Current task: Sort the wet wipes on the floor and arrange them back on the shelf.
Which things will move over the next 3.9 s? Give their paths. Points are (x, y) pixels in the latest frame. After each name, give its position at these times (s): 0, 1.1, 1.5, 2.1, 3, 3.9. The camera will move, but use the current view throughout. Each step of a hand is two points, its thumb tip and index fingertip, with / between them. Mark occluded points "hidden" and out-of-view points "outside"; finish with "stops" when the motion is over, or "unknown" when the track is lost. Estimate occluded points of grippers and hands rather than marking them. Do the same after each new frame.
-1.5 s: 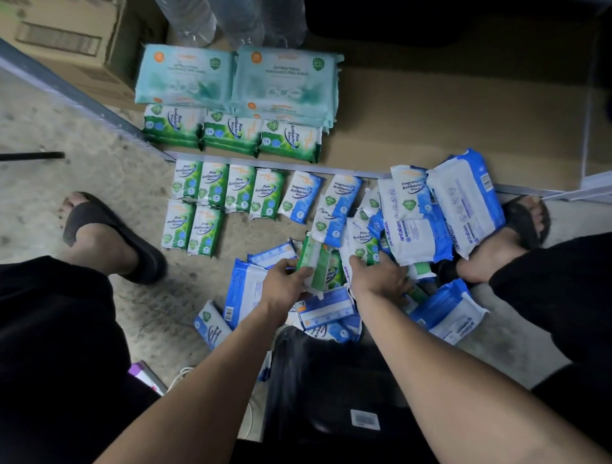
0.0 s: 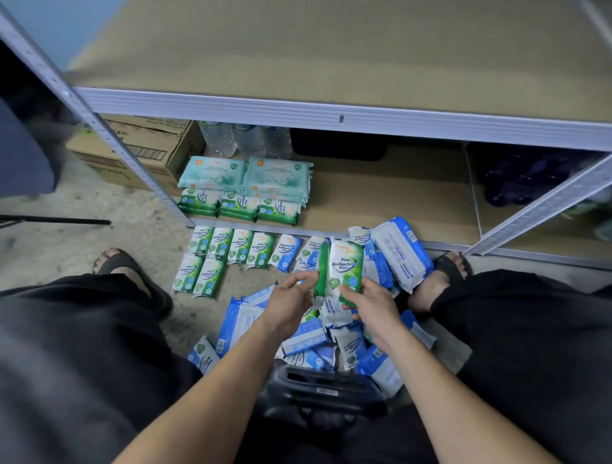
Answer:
small green wipes pack: (321, 268) (272, 279) (233, 295) (230, 276) stops
small green wipes pack: (345, 269) (300, 260) (262, 286) (248, 286) (254, 290) (252, 283)
large blue and white wipes pack: (239, 325) (239, 325) (239, 325) (239, 325) (238, 337) (238, 353)
left hand: (325, 273)/(322, 277) (267, 286)/(260, 279) (226, 299)/(221, 290) (226, 286)/(218, 275) (237, 318)/(233, 316) (217, 297)/(216, 297)
right hand: (341, 285)/(341, 285) (306, 270)/(308, 258) (265, 296)/(265, 294) (256, 288)/(259, 291) (256, 305)/(264, 292) (250, 299)/(263, 275)

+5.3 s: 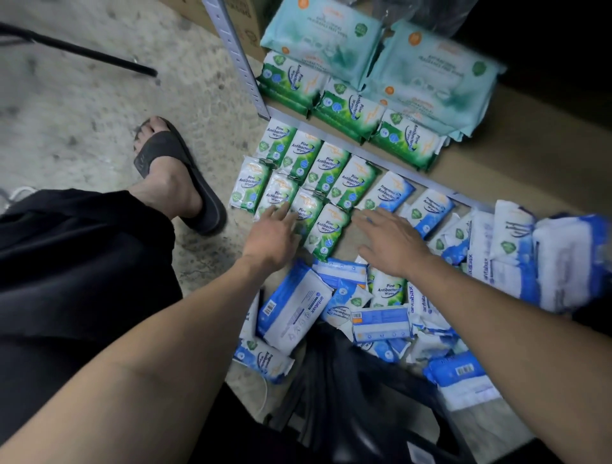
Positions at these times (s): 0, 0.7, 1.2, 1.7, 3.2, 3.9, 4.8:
small green wipes pack: hidden hidden (369, 271) (374, 274) (402, 287) (383, 295) (272, 234)
small green wipes pack: (387, 288) (387, 288) (387, 288) (397, 302) (460, 320) (450, 331) (332, 244)
large blue and white wipes pack: (295, 306) (295, 306) (279, 299) (293, 301) stops
left hand: (296, 230)/(296, 209) (273, 307)/(266, 287) (332, 297)/(325, 278) (378, 260)/(362, 248) (418, 281)/(398, 268) (401, 310)/(378, 294) (279, 242)/(263, 230)
right hand: (360, 244)/(356, 213) (391, 307)/(389, 274) (387, 297)/(393, 261) (396, 300)/(397, 284) (466, 312)/(473, 301) (456, 322)/(448, 311) (324, 230)/(353, 209)

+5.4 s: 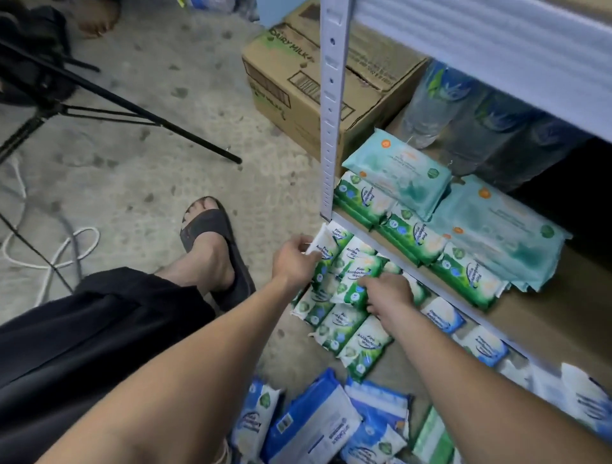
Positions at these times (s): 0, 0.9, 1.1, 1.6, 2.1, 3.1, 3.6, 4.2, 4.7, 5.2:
small green wipes pack: (322, 251) (335, 235) (326, 241) stops
small green wipes pack: (357, 279) (349, 258) stops
small green wipes pack: (433, 438) (433, 438) (433, 438) (433, 438) (433, 438) (437, 431) (443, 442) outside outside outside
left hand: (318, 252)/(315, 244) (337, 257)/(328, 238) (353, 282)/(344, 259) (449, 428)/(435, 377) outside/(433, 462) (447, 438)/(429, 416) (453, 445)/(436, 435) outside/(447, 449) outside outside
right hand: (356, 278)/(366, 283) (360, 278)/(373, 263) (386, 304)/(388, 278) outside/(508, 417) outside outside outside outside outside outside

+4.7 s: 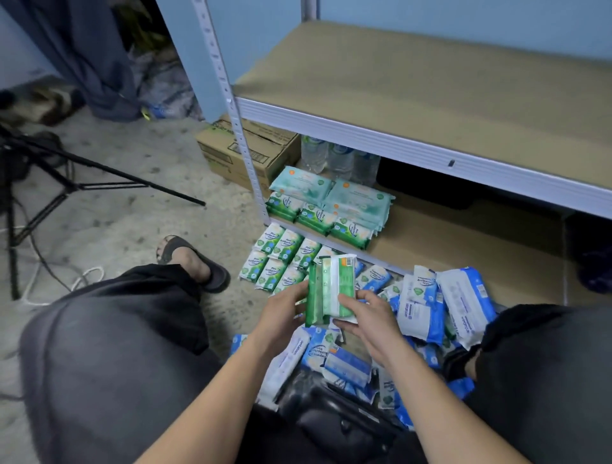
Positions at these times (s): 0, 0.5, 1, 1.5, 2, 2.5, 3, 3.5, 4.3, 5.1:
small green wipes pack: (316, 292) (320, 293) (313, 292) (315, 294) (304, 296) (302, 267) (311, 246) (307, 249) stops
small green wipes pack: (339, 285) (343, 287) (327, 278) (337, 283) (340, 299) (337, 280) (326, 259) stops
left hand: (309, 286)/(319, 286) (317, 291)/(315, 285) (319, 287)/(309, 277) (320, 300)/(312, 282) (304, 293)/(292, 290) (296, 271)/(291, 262) (301, 253)/(303, 246) (300, 249)/(296, 250) (363, 297)/(359, 278) (396, 351)/(389, 326)
right hand: (339, 297)/(343, 299) (337, 300)/(339, 298) (336, 282)/(330, 269) (336, 295)/(346, 281) (339, 306)/(340, 304) (338, 282)/(342, 286) (326, 265)/(331, 269) (322, 266)/(329, 264) (401, 318)/(406, 307) (429, 377)/(437, 368)

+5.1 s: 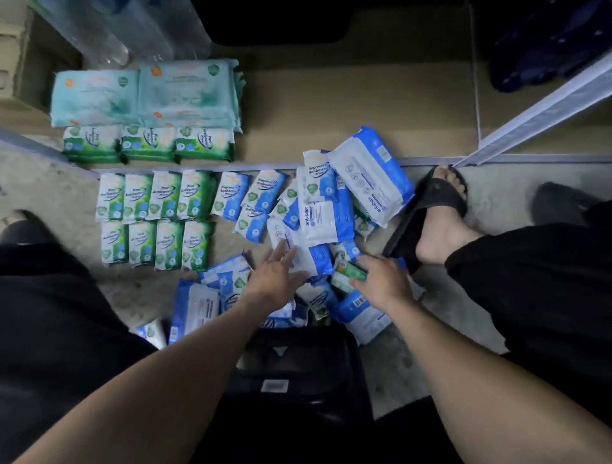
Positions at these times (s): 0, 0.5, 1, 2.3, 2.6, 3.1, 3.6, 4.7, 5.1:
small green wipes pack: (350, 274) (344, 274) (359, 255) (295, 234) (295, 233) (295, 232) (296, 229) (267, 256) (198, 250)
small green wipes pack: (362, 223) (362, 223) (362, 223) (362, 223) (362, 223) (362, 223) (368, 185) (338, 262) (87, 349)
large blue and white wipes pack: (372, 175) (372, 175) (372, 175) (369, 201) (376, 262) (365, 283) stops
left hand: (307, 271)/(294, 243) (316, 259)/(294, 234) (309, 245)/(291, 231) (292, 237)/(287, 240) (293, 233)/(286, 236) (294, 233)/(288, 235) (292, 231)/(287, 232) (270, 255)/(264, 258) (215, 249)/(214, 233)
right hand: (349, 279)/(357, 263) (340, 282)/(349, 267) (358, 254)/(370, 258) (355, 213)/(399, 175) (360, 259)/(408, 232) (370, 226)/(376, 210) (364, 219)/(369, 205) (356, 228)/(365, 212) (257, 252)/(260, 208)

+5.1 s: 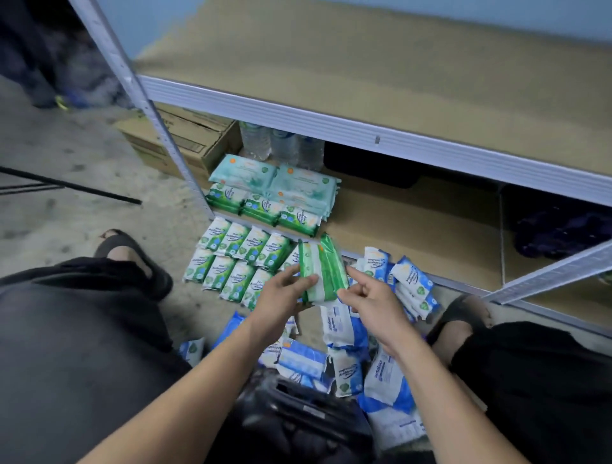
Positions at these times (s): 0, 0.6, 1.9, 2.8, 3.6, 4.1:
small green wipes pack: (314, 272) (268, 251) (249, 266) (194, 255) (196, 265) (198, 262)
small green wipes pack: (334, 265) (281, 246) (286, 264) (211, 266) stops
left hand: (320, 276)/(318, 268) (269, 255)/(274, 242) (247, 269)/(239, 258) (194, 256)/(189, 253) (192, 264)/(190, 262) (195, 260)/(190, 261)
right hand: (339, 291)/(346, 265) (280, 259)/(285, 247) (293, 274)/(295, 267) (218, 277)/(218, 275) (216, 274)/(221, 283) (219, 272)/(224, 280)

